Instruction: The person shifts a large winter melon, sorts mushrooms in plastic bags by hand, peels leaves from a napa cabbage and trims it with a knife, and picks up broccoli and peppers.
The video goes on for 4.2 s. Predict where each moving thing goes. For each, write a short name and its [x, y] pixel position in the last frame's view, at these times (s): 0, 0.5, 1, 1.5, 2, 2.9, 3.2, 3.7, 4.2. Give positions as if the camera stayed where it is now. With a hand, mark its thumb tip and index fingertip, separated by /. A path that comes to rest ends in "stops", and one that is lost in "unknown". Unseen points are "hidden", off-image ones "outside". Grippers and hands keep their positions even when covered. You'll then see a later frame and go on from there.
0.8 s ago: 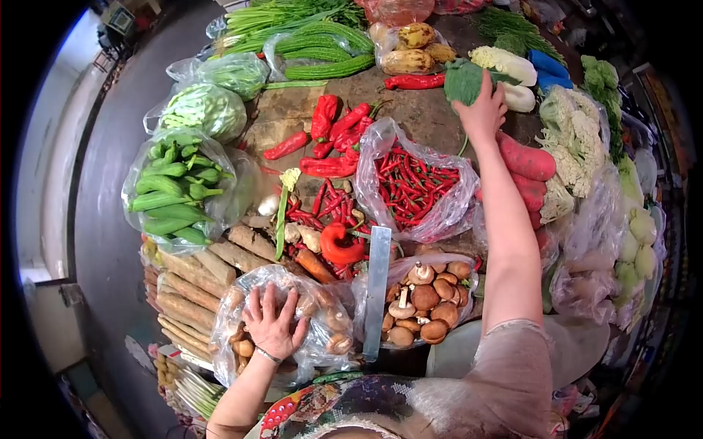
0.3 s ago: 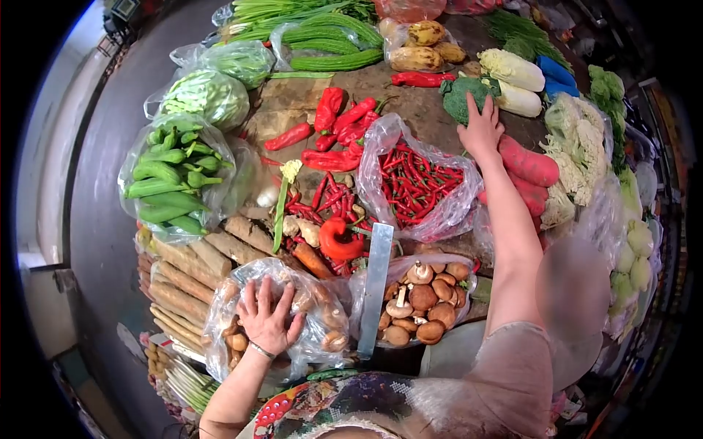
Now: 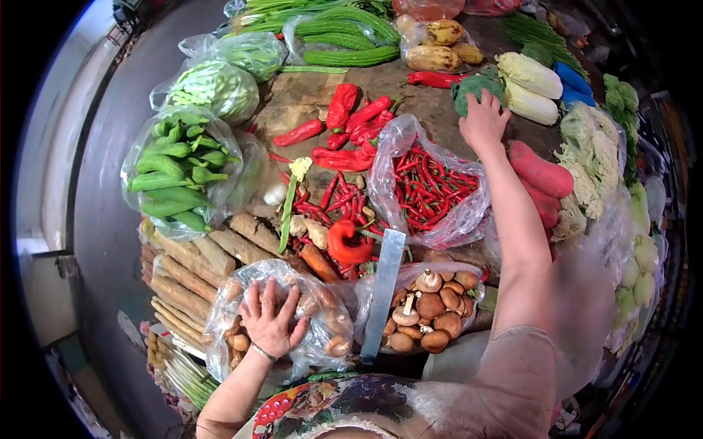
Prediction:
large wrinkled red pepper: [342, 105] [342, 105] [331, 108] [329, 120] [342, 117] [359, 309] [308, 378] [254, 423] outside
long tapered red pepper: [368, 112] [368, 114] [325, 153] [325, 153] [325, 153] [325, 153] [325, 153] hidden hidden
left hand: [302, 318]/[294, 290] [302, 318]/[294, 290] [304, 317]/[294, 291] [305, 317]/[295, 289] [303, 317]/[293, 290] [303, 327]/[286, 294] [314, 400]/[283, 363] outside/[256, 414] outside/[255, 432]
right hand: [469, 118]/[472, 97] [368, 125]/[387, 94] [349, 107]/[343, 86] [344, 121]/[340, 105] [353, 119]/[347, 124] [379, 326]/[357, 304] [325, 396]/[313, 372] outside/[270, 418] outside/[260, 438]

